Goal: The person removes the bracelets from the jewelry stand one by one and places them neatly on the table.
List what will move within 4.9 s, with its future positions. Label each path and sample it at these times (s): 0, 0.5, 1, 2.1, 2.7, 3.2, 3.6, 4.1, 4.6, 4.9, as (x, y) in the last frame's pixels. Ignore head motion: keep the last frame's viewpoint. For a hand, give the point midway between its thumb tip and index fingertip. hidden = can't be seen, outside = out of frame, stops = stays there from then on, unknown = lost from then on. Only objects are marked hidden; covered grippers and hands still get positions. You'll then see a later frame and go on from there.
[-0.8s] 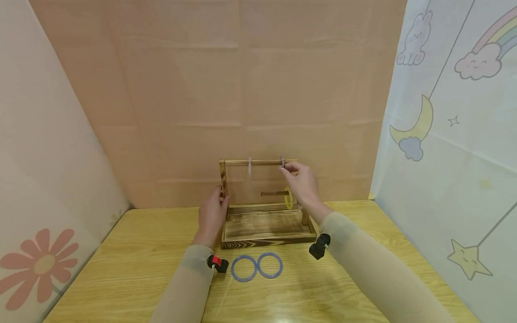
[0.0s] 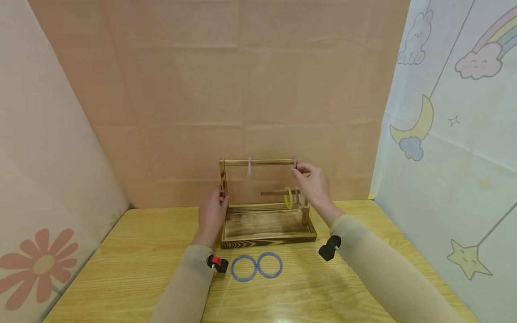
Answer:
translucent gray-brown bangle: (295, 167) (299, 168) (304, 170) (300, 182) (297, 199) (294, 219) (293, 236) (293, 250) (294, 257) (294, 259)
right hand: (297, 171) (302, 171) (308, 175) (310, 189) (311, 203) (308, 222) (307, 237) (305, 250) (305, 256) (306, 260)

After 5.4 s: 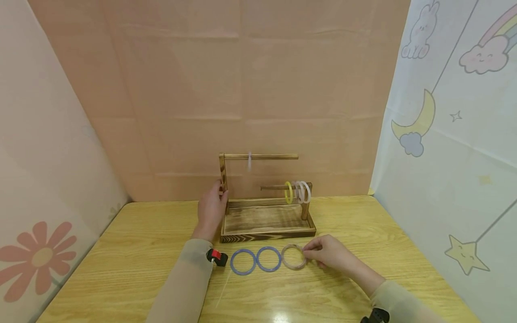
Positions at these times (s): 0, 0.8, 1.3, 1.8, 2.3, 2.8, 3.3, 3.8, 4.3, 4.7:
right hand: (308, 258) (306, 246) (295, 221) (282, 203) (272, 188) (265, 177) (260, 172) (254, 170) (248, 166) (246, 167)

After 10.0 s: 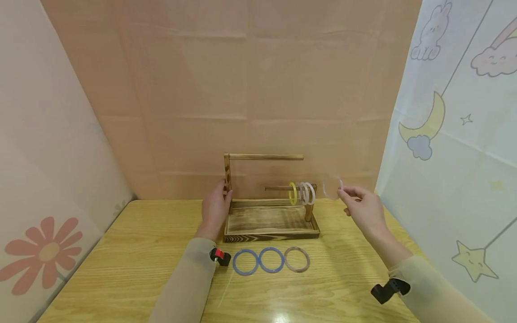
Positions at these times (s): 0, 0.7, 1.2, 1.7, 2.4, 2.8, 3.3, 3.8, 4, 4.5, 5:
translucent pale pink bangle: (333, 187) (330, 213) (324, 230) (324, 247) (324, 254) (322, 256) stops
right hand: (344, 191) (344, 215) (338, 231) (336, 245) (337, 253) (336, 255) (335, 257) (336, 257) (336, 252) (330, 232) (320, 215)

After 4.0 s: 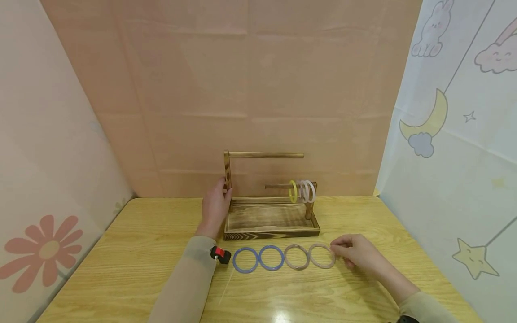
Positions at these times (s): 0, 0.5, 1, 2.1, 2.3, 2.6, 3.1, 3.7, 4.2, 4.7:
right hand: (336, 250) (330, 230) (320, 213) (304, 198) (303, 197) (301, 196) (300, 196) (299, 196) (297, 195) (291, 194)

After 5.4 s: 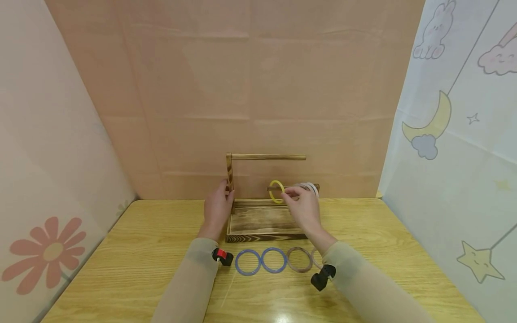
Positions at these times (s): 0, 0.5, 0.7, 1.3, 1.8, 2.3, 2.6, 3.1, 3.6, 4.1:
yellow bangle: (277, 192) (272, 192) (270, 192) (267, 195) (264, 208) (265, 237) (261, 252) (254, 278) (251, 284) (250, 287)
right hand: (286, 194) (282, 194) (280, 194) (278, 197) (277, 209) (277, 235) (273, 251) (265, 273) (262, 282) (263, 284)

